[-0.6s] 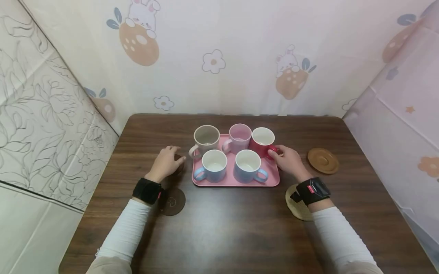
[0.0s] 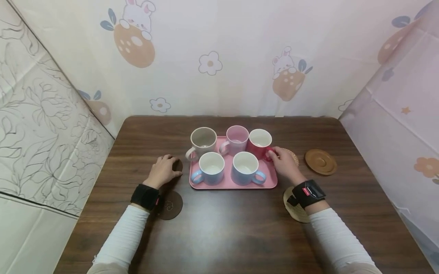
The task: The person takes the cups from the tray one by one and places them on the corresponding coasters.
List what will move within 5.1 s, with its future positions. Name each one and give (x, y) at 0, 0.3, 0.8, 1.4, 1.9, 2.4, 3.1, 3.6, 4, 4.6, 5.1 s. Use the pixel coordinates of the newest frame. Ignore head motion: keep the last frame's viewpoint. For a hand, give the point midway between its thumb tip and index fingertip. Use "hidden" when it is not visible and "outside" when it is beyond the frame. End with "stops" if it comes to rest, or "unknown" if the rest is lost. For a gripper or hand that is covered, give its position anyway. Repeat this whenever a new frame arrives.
dark brown round coaster: (174, 165) (175, 166) (174, 166) (168, 150) (164, 136) (165, 130) (168, 129) (167, 130) (166, 130) (162, 131) (162, 131)
left hand: (185, 166) (185, 166) (184, 165) (177, 150) (173, 135) (173, 129) (175, 129) (175, 130) (174, 132) (175, 146) (182, 161)

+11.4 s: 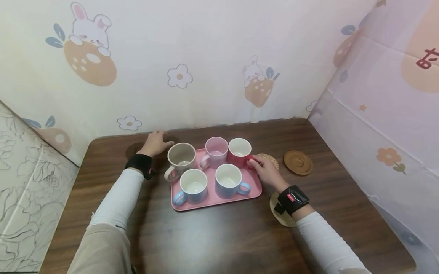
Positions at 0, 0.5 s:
left hand: (175, 137) (161, 130)

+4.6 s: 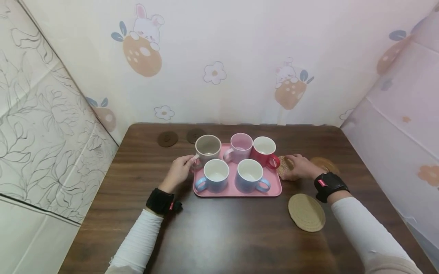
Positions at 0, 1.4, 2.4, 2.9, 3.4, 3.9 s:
woven rattan coaster: (285, 167) (286, 165) (284, 133) (254, 127) (227, 130) (223, 131)
right hand: (290, 167) (291, 167) (290, 134) (262, 128) (236, 133) (234, 136)

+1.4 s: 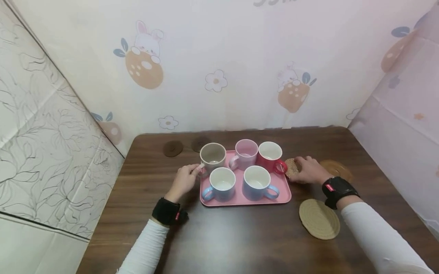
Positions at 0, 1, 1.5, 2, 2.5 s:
woven rattan coaster: (293, 169) (289, 137) (259, 131) (231, 136) (227, 137)
right hand: (299, 171) (295, 137) (266, 132) (241, 138) (238, 141)

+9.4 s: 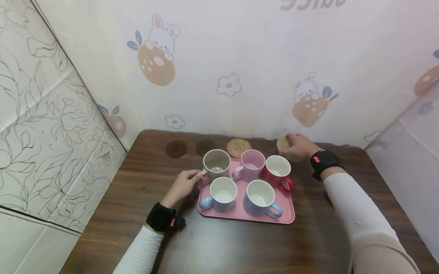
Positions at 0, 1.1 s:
beige coiled rope coaster: (287, 145) (275, 147)
right hand: (290, 144) (281, 143)

